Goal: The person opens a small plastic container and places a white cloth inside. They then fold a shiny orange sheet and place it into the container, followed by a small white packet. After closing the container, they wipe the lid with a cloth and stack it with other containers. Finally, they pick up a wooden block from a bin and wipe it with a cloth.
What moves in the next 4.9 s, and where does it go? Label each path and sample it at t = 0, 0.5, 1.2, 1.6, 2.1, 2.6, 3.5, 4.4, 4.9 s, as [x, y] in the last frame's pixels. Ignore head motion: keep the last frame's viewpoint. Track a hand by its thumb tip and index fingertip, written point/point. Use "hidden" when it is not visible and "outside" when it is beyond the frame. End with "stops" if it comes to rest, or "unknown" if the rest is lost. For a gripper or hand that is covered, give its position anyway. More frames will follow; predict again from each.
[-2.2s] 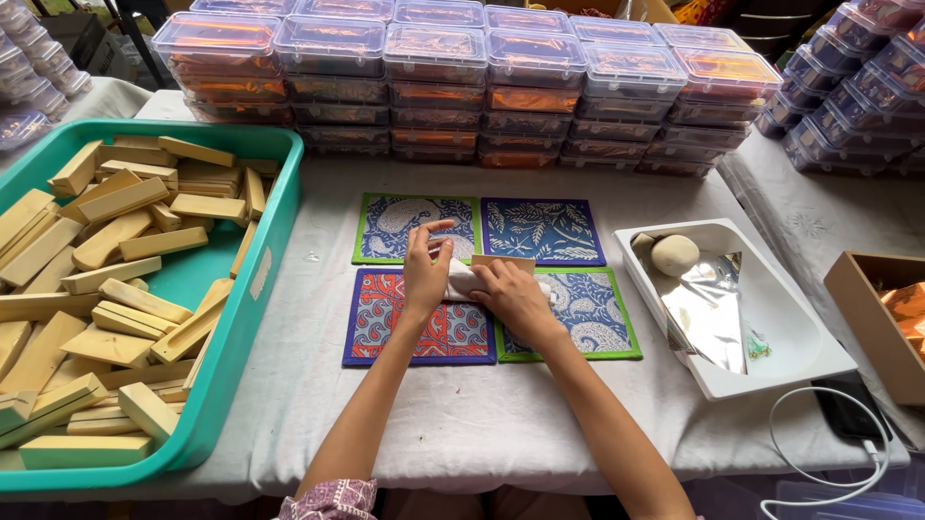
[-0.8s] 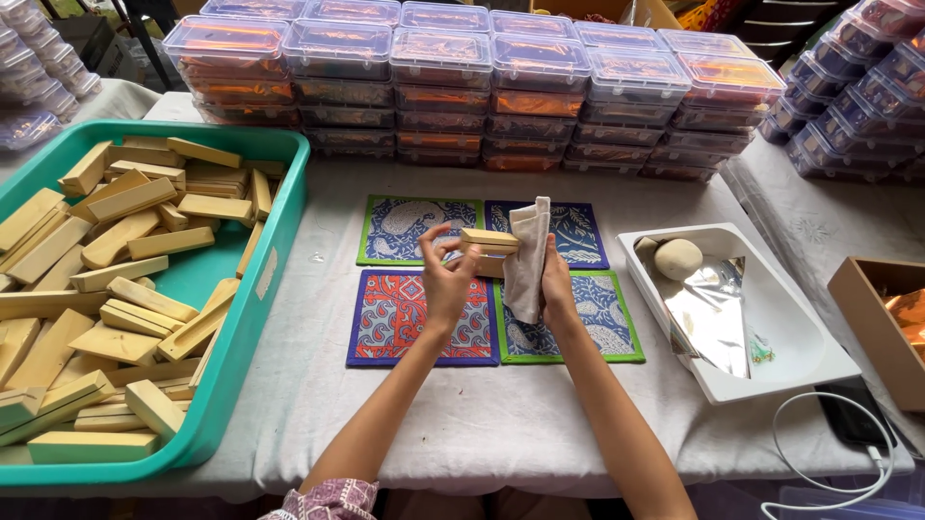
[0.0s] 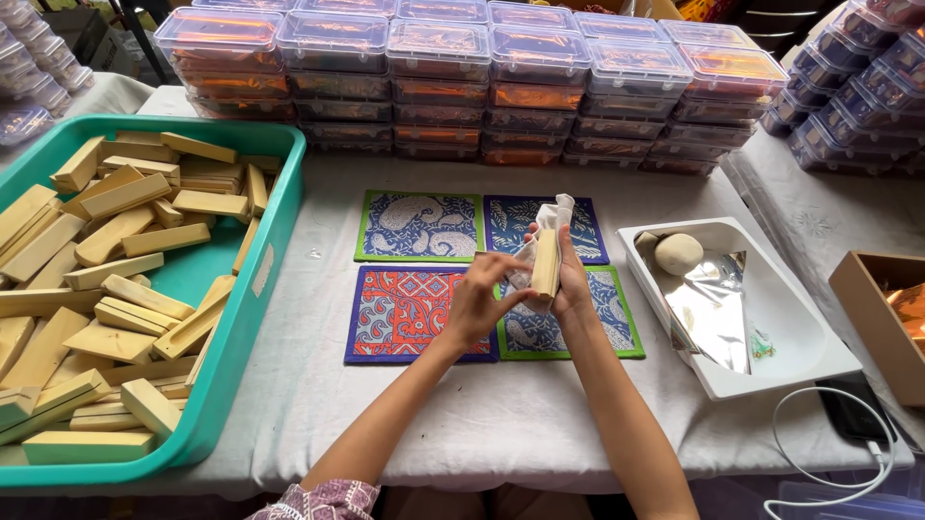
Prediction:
white cloth: [549, 231] [509, 255] [564, 237] [519, 277] [515, 262] [564, 232] [506, 260] [557, 236] [536, 254]
wooden block: [545, 264] [504, 240] [547, 271] [516, 238] [495, 252] [544, 266] [492, 239] [543, 259] [504, 224]
left hand: [536, 297]/[529, 267] [504, 269]/[458, 205] [526, 290]/[531, 266] [509, 273]/[473, 214] [493, 252]/[485, 221] [528, 296]/[526, 255] [511, 280]/[460, 211] [525, 286]/[518, 267] [495, 256]/[480, 239]
right hand: [569, 226]/[541, 223] [512, 241]/[519, 213] [578, 221]/[564, 227] [538, 231]/[514, 226] [514, 246]/[502, 242] [577, 224]/[556, 222] [508, 245]/[497, 228] [586, 229]/[543, 222] [577, 228]/[533, 217]

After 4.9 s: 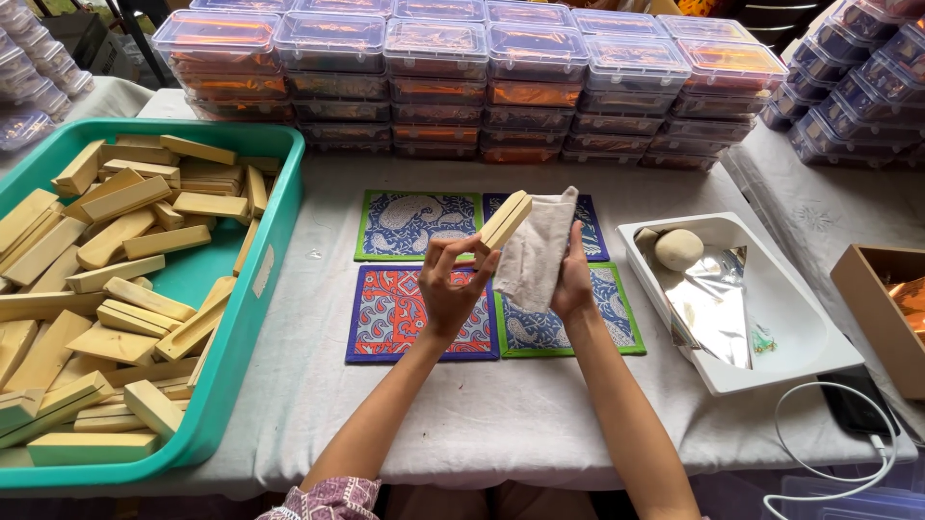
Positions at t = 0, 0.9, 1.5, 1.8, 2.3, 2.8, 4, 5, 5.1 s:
white cloth: [536, 251] [518, 273] [534, 253] [546, 227] [518, 266] [514, 265] [535, 263] [520, 274] [525, 272]
wooden block: [504, 221] [493, 258] [521, 248] [546, 267] [513, 230] [505, 205] [481, 256] stops
wooden block: [495, 259] [495, 259] [495, 259] [495, 259] [495, 259] [488, 260] [516, 243] [476, 239] [486, 241]
left hand: [495, 254]/[481, 237] [499, 250]/[466, 208] [513, 271]/[511, 246] [535, 301]/[541, 273] [515, 272]/[465, 213] [501, 267]/[480, 228] [499, 255]/[493, 252] [500, 256]/[466, 210] [495, 251]/[475, 213]
right hand: [578, 225]/[534, 214] [514, 243]/[503, 251] [563, 224]/[520, 223] [569, 222]/[550, 218] [521, 236]/[514, 221] [515, 237]/[505, 238] [570, 228]/[535, 220] [528, 238]/[514, 236] [536, 234]/[522, 238]

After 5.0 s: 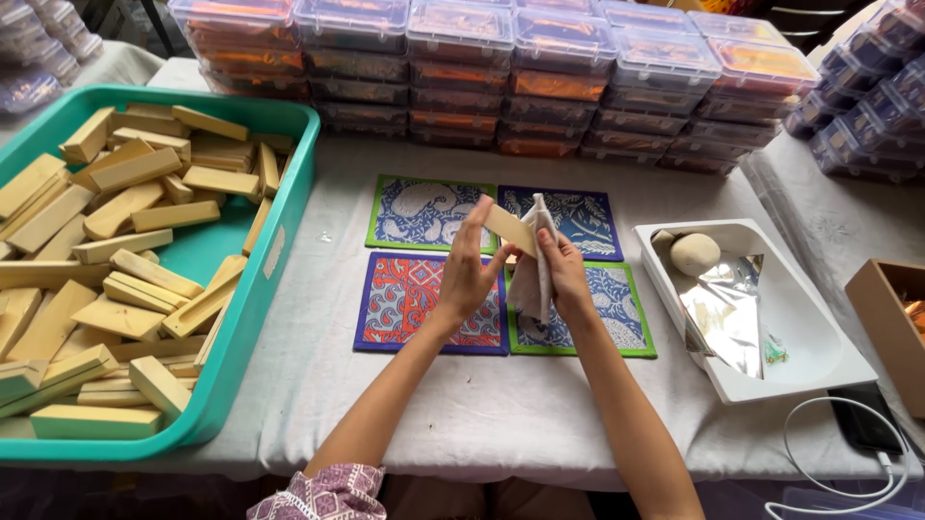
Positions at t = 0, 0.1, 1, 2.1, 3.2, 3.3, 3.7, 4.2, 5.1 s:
white cloth: [533, 267] [538, 265] [527, 267] [550, 260] [575, 236] [582, 235] [524, 243] [566, 245] [515, 284]
wooden block: [512, 257] [512, 257] [512, 257] [512, 257] [512, 257] [512, 257] [482, 230] [502, 218] [498, 253]
wooden block: [509, 228] [519, 232] [501, 230] [532, 232] [564, 205] [573, 204] [512, 227] [520, 239] [520, 239]
left hand: [516, 248]/[485, 199] [512, 243]/[493, 203] [523, 266]/[479, 193] [524, 256]/[498, 201] [513, 273]/[497, 236] [517, 279]/[506, 231] [486, 253]/[475, 233] [497, 237]/[496, 223] [525, 279]/[478, 206]
right hand: [543, 231]/[528, 228] [552, 227]/[536, 231] [530, 236]/[515, 234] [565, 223]/[555, 219] [583, 224]/[584, 208] [592, 221]/[595, 207] [535, 252]/[532, 233] [596, 220]/[564, 201] [506, 256]/[492, 252]

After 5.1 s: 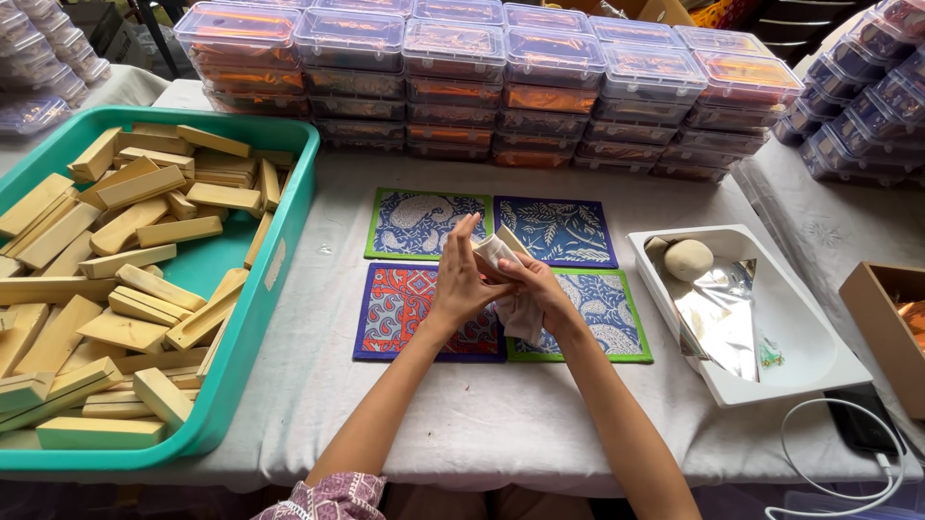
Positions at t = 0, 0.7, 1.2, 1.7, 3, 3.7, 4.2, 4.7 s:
white cloth: [512, 289] [562, 243] [543, 254] [522, 261] [316, 252] [328, 245] stops
wooden block: [491, 257] [543, 271] [546, 257] [494, 245] [496, 247] [496, 247] [494, 251] [496, 229]
left hand: [521, 284]/[474, 213] [542, 284]/[518, 269] [541, 297]/[545, 250] [494, 279]/[493, 238] [373, 222]/[375, 204] [511, 279]/[497, 256] [499, 260]/[466, 227] [477, 249]/[486, 224]
right hand: [502, 262]/[490, 259] [571, 229]/[561, 228] [562, 233]/[540, 223] [526, 249]/[530, 221] [532, 243]/[539, 225] [513, 260]/[521, 241] [511, 259]/[512, 243] [510, 265]/[511, 254]

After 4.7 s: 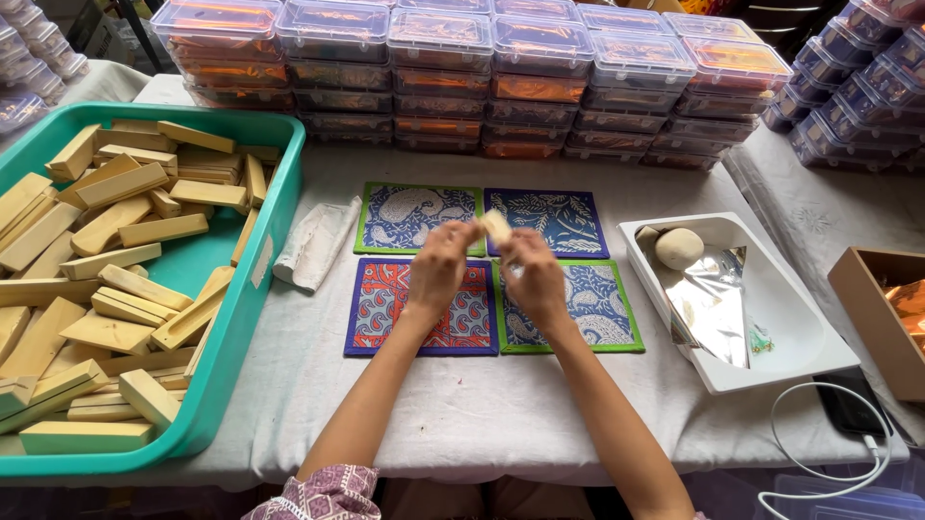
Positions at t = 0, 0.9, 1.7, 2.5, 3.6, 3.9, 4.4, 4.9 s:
wooden block: [484, 227] [453, 224] [474, 239] [476, 240] [507, 263] [513, 254] [497, 253] [498, 250]
wooden block: [497, 228] [528, 223] [492, 239] [493, 240] [518, 268] [524, 261] [497, 262] [498, 259]
left hand: [466, 247]/[475, 222] [457, 230]/[446, 215] [486, 247]/[470, 226] [489, 253]/[473, 229] [508, 280]/[482, 243] [507, 283]/[497, 257] [476, 270]/[464, 233] [475, 269]/[472, 243]
right hand: [500, 263]/[501, 251] [528, 239]/[541, 217] [485, 268]/[498, 230] [483, 269]/[499, 230] [508, 251]/[512, 224] [527, 238]/[529, 217] [512, 275]/[512, 247] [519, 271]/[519, 241]

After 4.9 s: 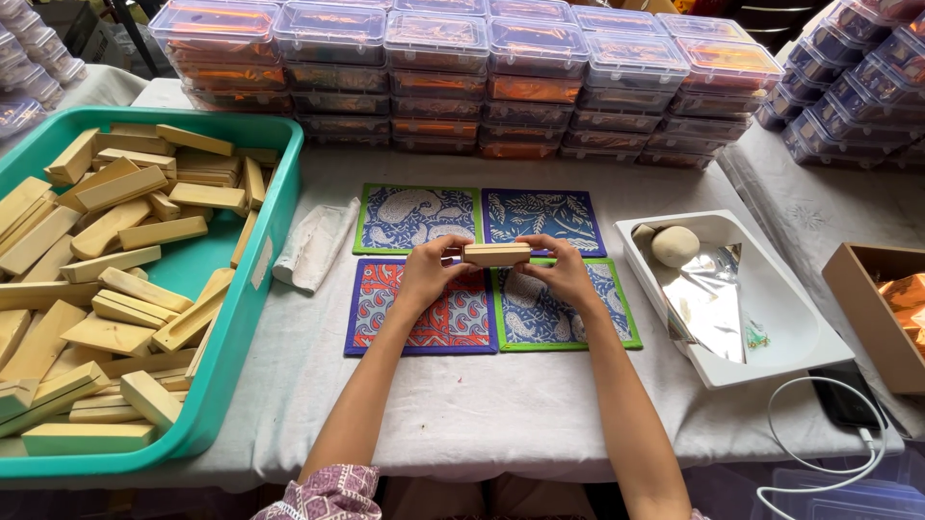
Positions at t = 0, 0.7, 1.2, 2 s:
right hand: [517, 269]/[516, 240] [514, 278]/[519, 252] [517, 278]/[522, 252] [630, 193]/[643, 171]

